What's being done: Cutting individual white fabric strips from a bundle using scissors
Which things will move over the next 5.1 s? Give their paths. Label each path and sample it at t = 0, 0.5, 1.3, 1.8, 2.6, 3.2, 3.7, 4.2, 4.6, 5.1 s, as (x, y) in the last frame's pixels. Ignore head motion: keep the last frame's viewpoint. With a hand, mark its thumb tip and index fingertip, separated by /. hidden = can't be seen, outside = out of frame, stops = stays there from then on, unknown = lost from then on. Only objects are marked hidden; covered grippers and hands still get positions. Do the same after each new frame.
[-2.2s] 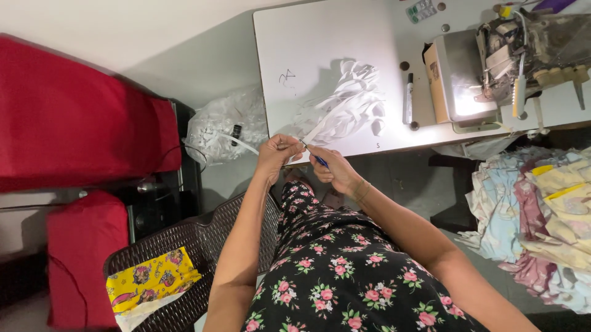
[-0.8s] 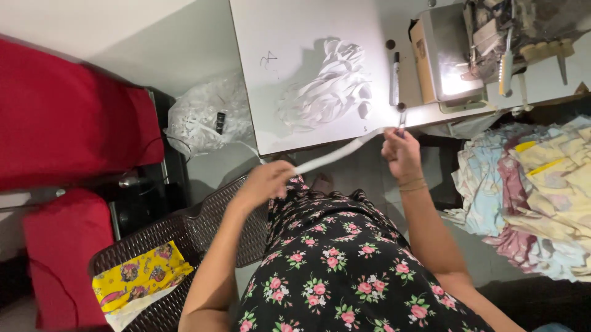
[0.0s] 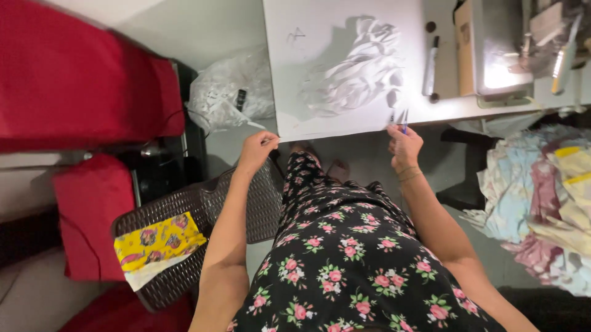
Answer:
blue-handled thread scissors: (404, 123) (417, 110) (324, 127) (318, 125) (405, 123) (401, 123) (404, 124) (406, 120) (422, 54) (330, 131)
long white fabric strip: (332, 135) (337, 125) (309, 111) (304, 117) (332, 136) (333, 135) (331, 134) (331, 134) (348, 82) (314, 111)
left hand: (279, 141)/(278, 139) (277, 134)/(278, 133) (307, 111)/(304, 110) (305, 114)/(302, 112) (282, 147)/(281, 146) (282, 146)/(281, 144) (278, 141)/(276, 138) (276, 141)/(275, 139) (319, 117)/(318, 110) (312, 117)/(309, 113)
right hand: (388, 127)/(392, 129) (403, 109)/(406, 114) (319, 116)/(317, 134) (313, 117)/(315, 133) (388, 128)/(392, 131) (386, 126)/(390, 131) (387, 125)/(391, 129) (388, 123)/(393, 128) (413, 44)/(408, 53) (328, 120)/(323, 138)

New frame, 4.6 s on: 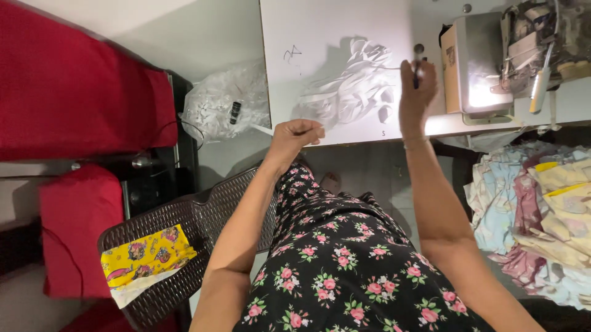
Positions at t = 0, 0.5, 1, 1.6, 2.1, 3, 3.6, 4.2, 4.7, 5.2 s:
blue-handled thread scissors: (416, 76) (329, 145) (325, 141) (350, 144) (373, 141) (401, 137) (397, 137) (436, 86) (330, 139) (322, 139)
long white fabric strip: (346, 100) (313, 125) (314, 130) (327, 145) (395, 155) (336, 145) (327, 147) (351, 93) (312, 121) (306, 127)
left hand: (319, 131)/(317, 125) (311, 131)/(308, 127) (314, 132)/(305, 127) (331, 148)/(332, 139) (321, 166)/(320, 169) (290, 154)/(287, 156) (276, 153)/(276, 153) (293, 131)/(292, 128) (309, 126)/(305, 123) (308, 129)/(304, 125)
right hand: (408, 66)/(403, 75) (327, 135)/(322, 152) (320, 133)/(322, 149) (328, 155)/(333, 148) (543, 158)/(553, 160) (385, 141)/(388, 144) (382, 141)/(386, 143) (418, 78)/(423, 83) (325, 130)/(323, 144) (315, 129)/(316, 145)

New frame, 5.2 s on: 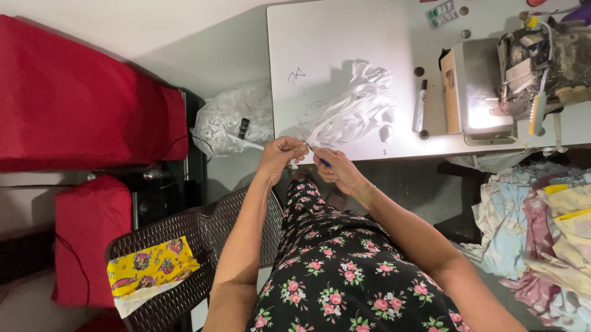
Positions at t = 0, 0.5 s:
blue-handled thread scissors: (319, 157) (333, 157)
long white fabric strip: (306, 145) (312, 163)
left hand: (307, 147)/(304, 143) (320, 159)/(317, 152)
right hand: (313, 148)/(314, 163) (311, 163)/(316, 158)

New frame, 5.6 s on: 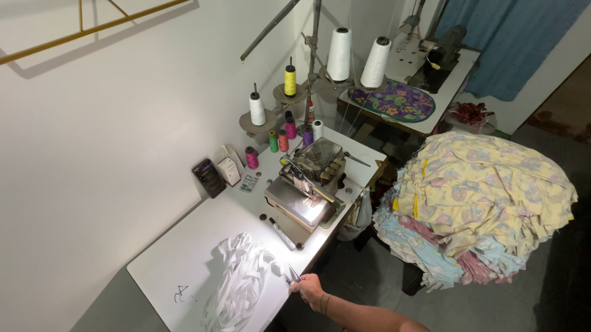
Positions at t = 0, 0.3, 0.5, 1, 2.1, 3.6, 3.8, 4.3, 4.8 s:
blue-handled thread scissors: (295, 276) (295, 275) (295, 275) (299, 264) (286, 285) outside outside outside (246, 323)
long white fabric strip: (274, 311) (274, 311) (274, 311) (257, 319) outside outside outside outside outside
right hand: (290, 289)/(297, 287) (290, 289)/(298, 287) (290, 288)/(298, 287) (294, 275)/(303, 273) (281, 298)/(285, 298) outside outside outside outside

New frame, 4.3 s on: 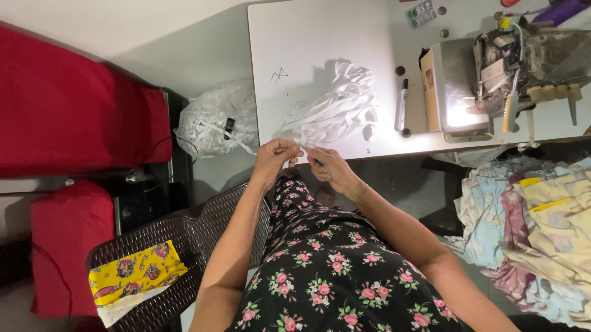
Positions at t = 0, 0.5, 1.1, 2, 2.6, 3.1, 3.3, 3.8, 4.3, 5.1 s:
blue-handled thread scissors: (315, 160) (332, 161) (401, 158) (378, 157) (379, 155) (402, 128) (396, 109) (306, 165) (306, 163) (378, 157)
long white fabric strip: (299, 149) (310, 169) (363, 207) (312, 167) (310, 167) (323, 141) (314, 126) (293, 152) (295, 159) (324, 170)
left hand: (300, 147)/(297, 146) (313, 167)/(313, 164) (343, 224)/(344, 223) (262, 175)/(262, 173) (257, 173)/(259, 172) (266, 162)/(267, 161) (282, 148)/(283, 146) (294, 154)/(293, 151) (294, 158)/(293, 156) (295, 197)/(296, 194)
right hand: (305, 149)/(309, 162) (318, 171)/(322, 165) (383, 161)/(388, 166) (364, 158)/(369, 162) (363, 159)/(369, 162) (384, 127)/(387, 131) (380, 105)/(379, 109) (303, 154)/(301, 172) (304, 157)/(304, 169) (364, 162)/(367, 164)

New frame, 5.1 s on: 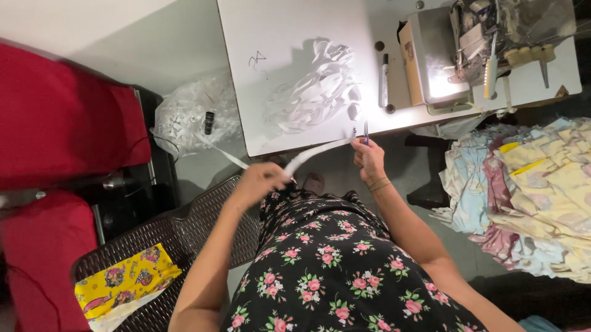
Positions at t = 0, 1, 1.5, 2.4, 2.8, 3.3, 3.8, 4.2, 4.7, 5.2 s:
blue-handled thread scissors: (366, 135) (365, 133) (366, 133) (299, 144) (291, 142) (305, 138) (376, 133) (367, 134) (366, 134) (374, 127)
long white fabric strip: (313, 152) (301, 148) (298, 148) (279, 127) (276, 132) (285, 148) (319, 154) (307, 153) (298, 150) (303, 146)
left hand: (287, 182)/(287, 179) (252, 158)/(248, 155) (247, 159)/(244, 157) (279, 131)/(274, 127) (279, 134)/(275, 129) (290, 144)/(285, 140) (292, 183)/(291, 184) (269, 167)/(268, 166) (248, 164)/(245, 161) (247, 162)/(247, 159)
right hand: (352, 142)/(356, 143) (352, 138)/(355, 141) (351, 138)/(356, 141) (296, 132)/(293, 148) (284, 134)/(286, 150) (291, 150)/(295, 144) (360, 138)/(363, 140) (352, 139)/(356, 142) (350, 139)/(355, 141) (360, 130)/(363, 133)

